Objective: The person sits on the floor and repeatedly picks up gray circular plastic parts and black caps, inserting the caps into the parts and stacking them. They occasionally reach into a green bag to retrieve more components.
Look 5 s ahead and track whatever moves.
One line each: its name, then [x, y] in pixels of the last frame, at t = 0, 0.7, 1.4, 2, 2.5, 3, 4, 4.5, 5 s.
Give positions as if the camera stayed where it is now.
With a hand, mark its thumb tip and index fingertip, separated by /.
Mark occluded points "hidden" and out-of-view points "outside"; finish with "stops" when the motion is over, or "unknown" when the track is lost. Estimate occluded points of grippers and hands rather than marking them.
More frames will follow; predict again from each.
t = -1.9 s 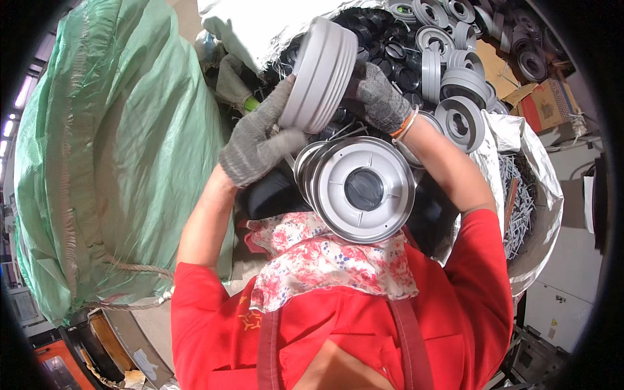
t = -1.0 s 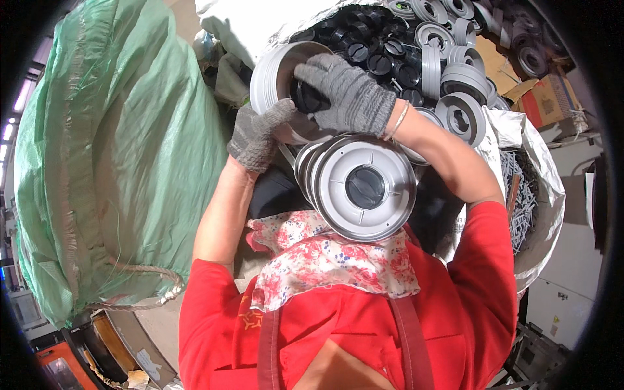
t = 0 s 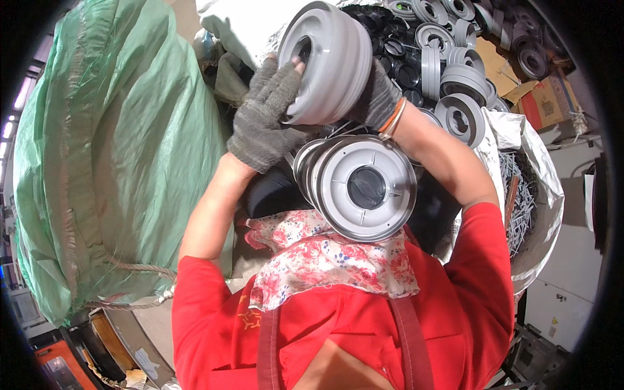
gray plastic wheel: [325, 64] [381, 152] [430, 168] [468, 80] hidden hidden hidden hidden hidden
stack of gray plastic wheels: [363, 187] [356, 192] [379, 180] [366, 42] hidden hidden hidden hidden hidden
short stack of gray plastic wheels: [304, 168] [304, 168] [304, 168] [304, 168] [304, 168] [366, 179] hidden hidden hidden
gray plastic wheel: [419, 127] [419, 127] [419, 127] [419, 127] [419, 127] [419, 127] [419, 127] [419, 127] [414, 139]
black plastic cap: [303, 53] [406, 147] hidden hidden hidden hidden hidden hidden hidden
left hand: [314, 125]/[293, 66] [294, 145]/[298, 151] [344, 161]/[340, 151] [309, 74]/[275, 25] [80, 193]/[54, 167] [351, 179]/[335, 161] unknown
right hand: [315, 82]/[304, 58] [397, 171]/[393, 110] [455, 173]/[454, 163] [382, 106]/[375, 86] outside [426, 128]/[442, 120] unknown

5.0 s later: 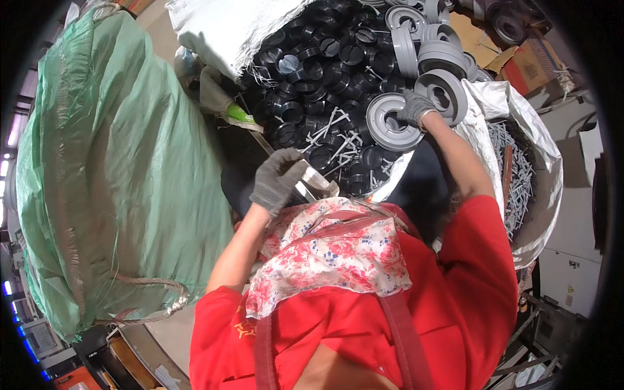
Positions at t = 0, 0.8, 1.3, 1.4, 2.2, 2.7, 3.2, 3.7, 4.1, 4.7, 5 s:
gray plastic wheel: [395, 121] [289, 144] [312, 130] [311, 136] [329, 155] [344, 184] stops
gray plastic wheel: [405, 51] [405, 51] [405, 51] [405, 51] [405, 51] [403, 40] [392, 35] [345, 37] [231, 141] [293, 135] [305, 151]
black plastic cap: hidden hidden [320, 129] [319, 137] [321, 151] [340, 180] stops
black plastic cap: hidden hidden hidden hidden hidden hidden hidden hidden hidden [303, 136] [312, 153]
left hand: [304, 167]/[301, 157] [295, 146]/[288, 139] [304, 142]/[306, 130] [304, 147]/[305, 136] [331, 192]/[338, 168] [319, 173]/[305, 148] [304, 165]/[293, 151] [286, 153]/[282, 146] [216, 155]/[219, 143] [281, 147]/[288, 145] [289, 155]/[295, 148]
right hand: [397, 114]/[405, 92] [352, 89]/[354, 81] [320, 145]/[319, 102] [325, 156]/[319, 116] [337, 123]/[326, 114] [399, 47]/[429, 43] [392, 53]/[401, 47] [357, 53]/[358, 35] [290, 134]/[284, 126] [308, 153]/[306, 131] [314, 166]/[304, 132]

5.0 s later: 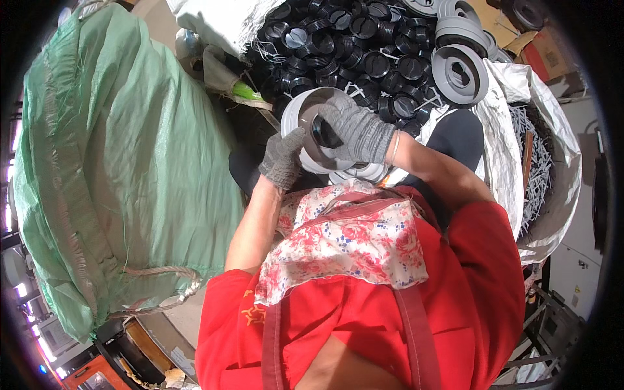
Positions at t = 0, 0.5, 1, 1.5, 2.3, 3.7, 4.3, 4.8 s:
gray plastic wheel: [320, 130] [325, 132] [322, 111] [330, 124] [358, 160] stops
gray plastic wheel: [459, 74] [459, 74] [459, 74] [459, 74] [350, 113] [344, 108] [358, 133] [359, 131]
gray plastic wheel: hidden hidden hidden hidden [457, 67] [457, 67] [448, 64] [353, 70]
black plastic cap: [328, 131] [335, 133] [342, 128] [345, 127] hidden hidden hidden hidden
black plastic cap: hidden hidden hidden hidden hidden [370, 122] [359, 129] [358, 126]
left hand: [302, 133]/[309, 125] [314, 126]/[321, 122] [335, 145]/[325, 127] [339, 149]/[325, 128] [311, 112]/[325, 104] [365, 148]/[345, 111] [350, 131]/[348, 120] [339, 84]/[341, 81]
right hand: [329, 145]/[318, 108] [338, 150]/[325, 115] [332, 124]/[331, 105] [346, 120]/[349, 127] [367, 74]/[361, 58] [354, 109]/[340, 103] [442, 66]/[444, 61] [382, 85]/[384, 68]

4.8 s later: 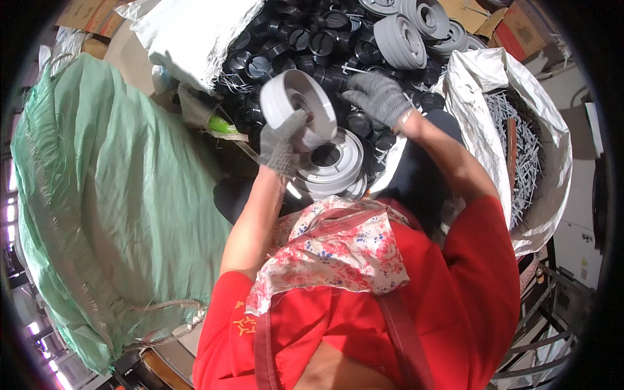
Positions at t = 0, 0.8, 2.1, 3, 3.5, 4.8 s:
gray plastic wheel: [298, 109] [275, 140] [312, 129] [291, 123] stops
gray plastic wheel: [393, 43] [393, 43] [393, 43] [359, 68] [328, 107] [328, 117]
gray plastic wheel: [408, 41] [408, 41] [408, 41] [370, 61] [363, 112] [364, 112]
black plastic cap: hidden [315, 103] [321, 132] [288, 127] hidden hidden
left hand: [300, 113]/[304, 107] [277, 137]/[279, 124] [300, 127]/[308, 119] [374, 241]/[394, 143] [347, 156]/[321, 104] [330, 123]/[317, 100]
right hand: [347, 103]/[347, 84] [330, 108]/[331, 90] [324, 138]/[306, 111] [375, 86]/[373, 50] [367, 120]/[364, 84] [363, 114]/[361, 118]

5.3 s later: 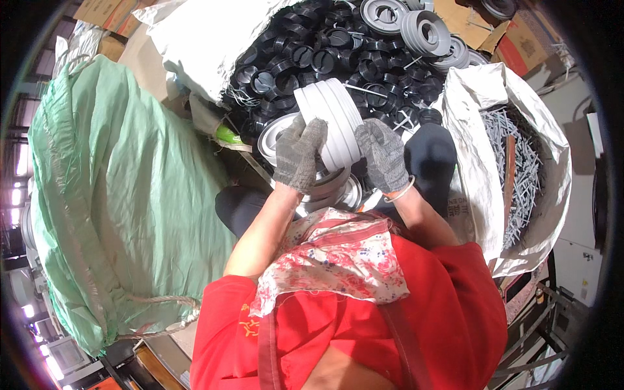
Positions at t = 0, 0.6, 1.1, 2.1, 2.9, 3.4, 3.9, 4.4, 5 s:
gray plastic wheel: [318, 127] [318, 118] [330, 110] [261, 120] [325, 129] [316, 113] [292, 94] [289, 111] [289, 111]
gray plastic wheel: [342, 120] [343, 115] [357, 108] [348, 69] [348, 69] [348, 69] [351, 76] [322, 85] [314, 90]
black plastic cap: hidden hidden hidden hidden [336, 133] [333, 107] [286, 92] hidden hidden
left hand: [318, 122]/[322, 115] [342, 137]/[320, 111] [335, 112]/[325, 99] [269, 125]/[258, 113] [311, 134]/[319, 121] [327, 129]/[320, 114] [324, 134]/[300, 97] [310, 88]/[313, 84] [293, 88]/[304, 84]
right hand: [357, 131]/[357, 130] [355, 112]/[356, 112] [370, 109]/[366, 113] [416, 113]/[419, 98] [346, 152]/[321, 118] [337, 130]/[327, 92] [357, 68]/[356, 55] [351, 59]/[348, 53] [333, 67]/[335, 60]

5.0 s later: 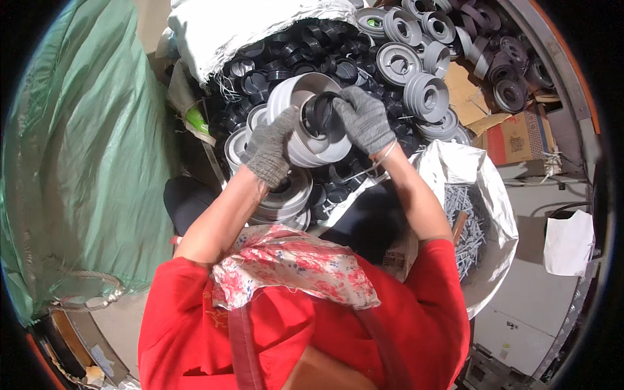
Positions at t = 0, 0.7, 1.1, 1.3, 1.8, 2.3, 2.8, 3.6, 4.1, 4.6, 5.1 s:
gray plastic wheel: [310, 119] [328, 149] [332, 129] [337, 110] [300, 85] stops
gray plastic wheel: [421, 97] [421, 97] [421, 97] [421, 97] [417, 104] [348, 144] [343, 150] [328, 136] [313, 123] [322, 134] [320, 145]
gray plastic wheel: [431, 98] [431, 98] [431, 98] [431, 98] [425, 103] [369, 147] [366, 153] [372, 170] [335, 196] stops
black plastic cap: [321, 114] [332, 158] [348, 131] [355, 124] [300, 85] stops
black plastic cap: hidden hidden hidden hidden hidden hidden hidden hidden [367, 108] [339, 131] [338, 147]
left hand: [291, 108]/[302, 107] [323, 136]/[329, 131] [348, 151]/[338, 128] [349, 155]/[330, 103] [337, 148]/[335, 121] [354, 144]/[353, 136] [345, 145]/[344, 132] [334, 137]/[329, 121] [319, 138]/[315, 128] [318, 137]/[325, 129] [325, 139]/[329, 129]
right hand: [335, 101]/[340, 94] [339, 165]/[328, 137] [337, 148]/[349, 112] [348, 128]/[347, 113] [396, 104]/[422, 95] [364, 164]/[367, 154] [363, 160]/[366, 156] [380, 174]/[381, 169] [371, 116]/[379, 91] [331, 149]/[341, 104] [331, 158]/[335, 121]

